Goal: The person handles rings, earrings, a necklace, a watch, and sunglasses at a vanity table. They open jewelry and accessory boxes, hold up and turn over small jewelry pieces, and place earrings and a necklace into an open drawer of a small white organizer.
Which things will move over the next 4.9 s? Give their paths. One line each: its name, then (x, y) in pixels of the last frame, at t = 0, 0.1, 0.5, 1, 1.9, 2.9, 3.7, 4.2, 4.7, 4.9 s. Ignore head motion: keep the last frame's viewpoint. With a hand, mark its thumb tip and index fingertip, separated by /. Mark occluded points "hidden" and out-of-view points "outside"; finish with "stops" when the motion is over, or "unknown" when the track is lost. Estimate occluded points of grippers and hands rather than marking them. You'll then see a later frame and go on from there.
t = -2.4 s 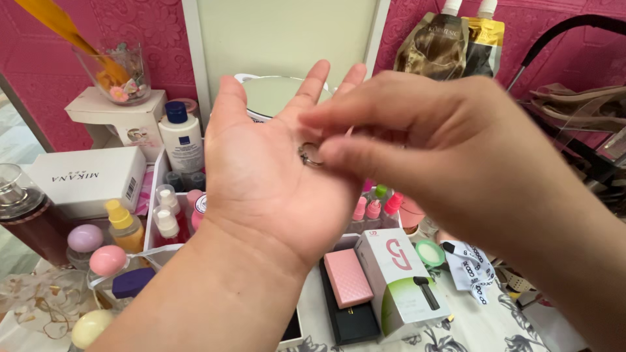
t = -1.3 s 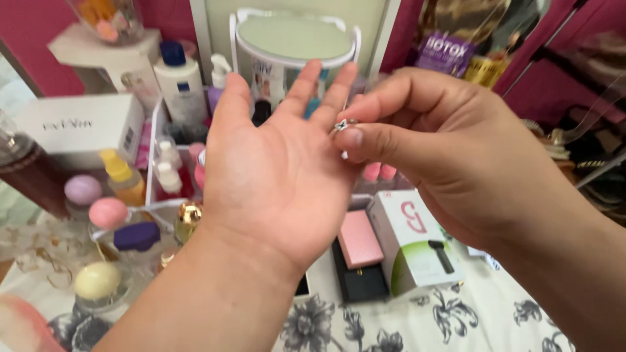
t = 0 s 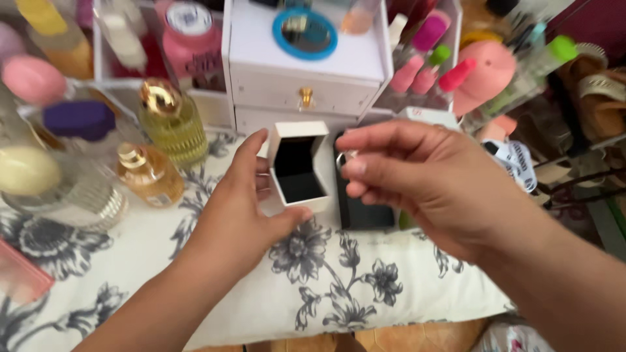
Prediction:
silver ring: (342, 160) (369, 110) outside hidden hidden hidden hidden outside hidden hidden
white Pandora ring box: (299, 168) (316, 143) hidden hidden hidden hidden hidden hidden hidden hidden
left hand: (307, 217)/(262, 132) (320, 194)/(266, 103) outside unknown
right hand: (363, 165)/(347, 148) (395, 119)/(378, 97) outside unknown

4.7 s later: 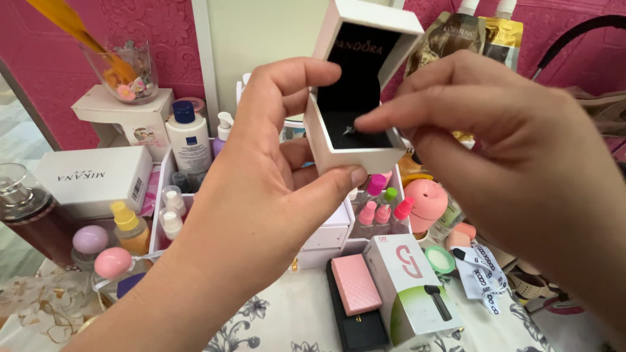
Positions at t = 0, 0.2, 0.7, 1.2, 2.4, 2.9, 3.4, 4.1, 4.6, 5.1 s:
silver ring: (349, 130) (348, 130) (356, 142) hidden hidden hidden hidden hidden hidden hidden
white Pandora ring box: (359, 90) (359, 88) (366, 106) (369, 116) (327, 165) (314, 279) (299, 308) (306, 309) stops
white and green box lid: (411, 287) (411, 287) (411, 287) (411, 287) (411, 287) (411, 287) (402, 277) (421, 279) (469, 278) (485, 227)
white box base with sunglasses: hidden hidden hidden hidden hidden hidden hidden (392, 306) (425, 301) (395, 258)
left hand: (353, 179)/(328, 77) (353, 177)/(328, 74) (351, 191)/(330, 71) (354, 158)/(340, 91) (323, 215)/(303, 136) (319, 312)/(294, 257) (301, 335)/(281, 289) outside/(408, 343) (416, 298)/(435, 305) (379, 214)/(412, 204)
right hand: (413, 129)/(375, 120) (418, 130)/(371, 121) (467, 19)/(371, 58) (429, 93)/(384, 69) (365, 213)/(348, 123) (404, 274)/(444, 230) (393, 310)/(436, 258) (414, 310)/(438, 266) (485, 307)/(478, 262) (480, 259)/(494, 204)

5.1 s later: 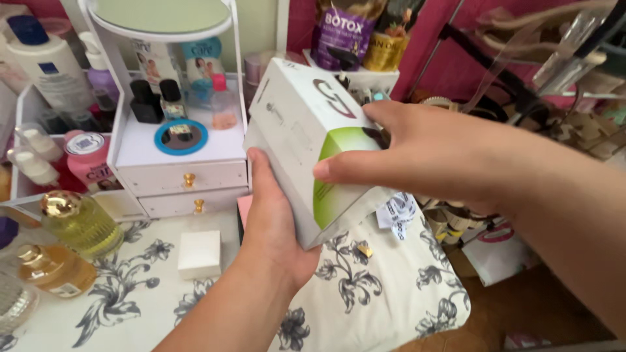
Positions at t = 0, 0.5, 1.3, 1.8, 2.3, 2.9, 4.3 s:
white and green box lid: (318, 137) (250, 108) (309, 87) (329, 114) (345, 116) (361, 125) (283, 154)
white box base with sunglasses: (279, 191) (263, 186) (243, 172) (244, 182) (251, 178) (194, 234) (246, 216)
left hand: (251, 143)/(302, 135) (197, 121)/(295, 118) (166, 136)/(258, 145) (181, 136)/(286, 150) (198, 128)/(293, 156) (203, 150)/(268, 201) (202, 161)/(270, 155)
right hand: (345, 180)/(379, 129) (303, 107)/(329, 119) (364, 27)/(331, 69) (372, 57)/(332, 93) (396, 64)/(341, 92) (414, 78)/(356, 102) (296, 166)/(316, 114)

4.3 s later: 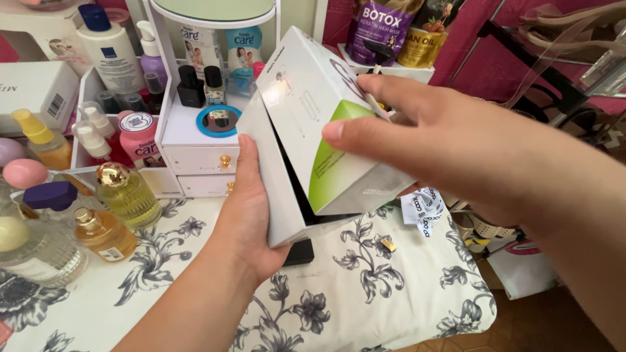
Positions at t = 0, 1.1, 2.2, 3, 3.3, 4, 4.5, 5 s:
white and green box lid: (328, 122) (349, 154) (327, 210) (349, 217) stops
white box base with sunglasses: (279, 191) (308, 203) (325, 230) hidden hidden hidden hidden hidden
pink jewelry box lid: (277, 195) (277, 195) (277, 195) (282, 199) (261, 158) (293, 76) (326, 43) (344, 53)
pink box base with gold jewelry: hidden hidden hidden (287, 212) (262, 172) (275, 90) (300, 98) (278, 97)
left hand: (244, 134)/(305, 135) (293, 148)/(338, 159) (309, 240)/(325, 257) (270, 225)/(272, 220) (238, 166)/(281, 158) (233, 72)/(314, 59) (239, 77)/(306, 64) (218, 70)/(299, 73)
right hand: (336, 138)/(355, 96) (348, 197)/(389, 141) (337, 241)/(369, 181) (282, 226)/(301, 193) (277, 185)/(289, 159) (281, 121)/(310, 62) (345, 67)/(332, 44) (384, 35)/(323, 57)

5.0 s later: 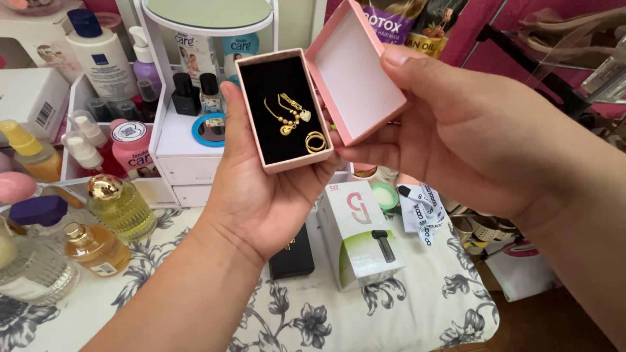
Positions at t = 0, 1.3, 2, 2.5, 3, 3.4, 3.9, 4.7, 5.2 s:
pink jewelry box lid: (355, 71) (447, 73) (428, 94) (385, 97) (356, 140) (354, 207) (369, 206) (366, 231) (366, 231)
pink box base with gold jewelry: (284, 110) (336, 103) (323, 126) (324, 129) (326, 135) (329, 197) (357, 210) (349, 229) (349, 229)
black watch box lid: (291, 256) (291, 256) (291, 256) (291, 256) (291, 256) (291, 256) (291, 256) (273, 225) (271, 236)
left hand: (223, 84)/(305, 85) (251, 58)/(368, 103) (242, 83)/(361, 110) (257, 92)/(334, 96) (299, 117)/(371, 114) (349, 189)/(371, 207) (353, 206)/(350, 204) (243, 233)/(259, 239) (246, 231)/(271, 243)
right hand: (393, 50)/(330, 71) (507, 56)/(400, 68) (484, 80)/(387, 98) (418, 103)/(370, 85) (338, 183)/(364, 101) (348, 241)/(352, 172) (361, 226)/(380, 182) (279, 262)/(306, 192) (291, 261)/(319, 210)

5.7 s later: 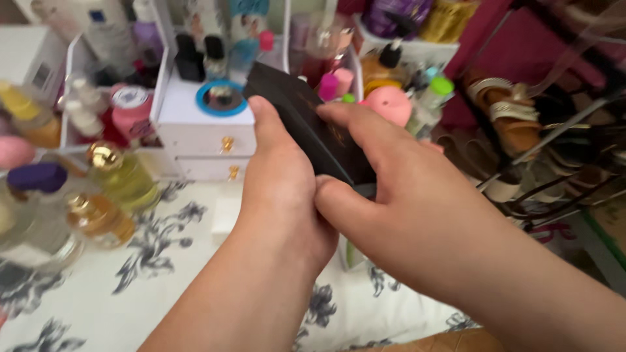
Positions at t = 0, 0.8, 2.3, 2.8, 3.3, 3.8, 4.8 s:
black watch box lid: (313, 127) (312, 71) (411, 86) (406, 87) (342, 98) (321, 125) (308, 211)
black box base with watches: (293, 132) (289, 93) (307, 136) (304, 139) (296, 138) (301, 140) (292, 213)
left hand: (250, 97)/(328, 98) (237, 60)/(345, 47) (238, 95)/(337, 110) (236, 95)/(337, 112) (251, 91)/(340, 88) (259, 97)/(366, 104) (306, 217)/(299, 220)
right hand: (331, 192)/(328, 124) (340, 137)/(343, 47) (485, 92)/(406, 95) (475, 99)/(388, 104) (334, 173)/(360, 72) (315, 204)/(342, 108) (333, 284)/(319, 231)

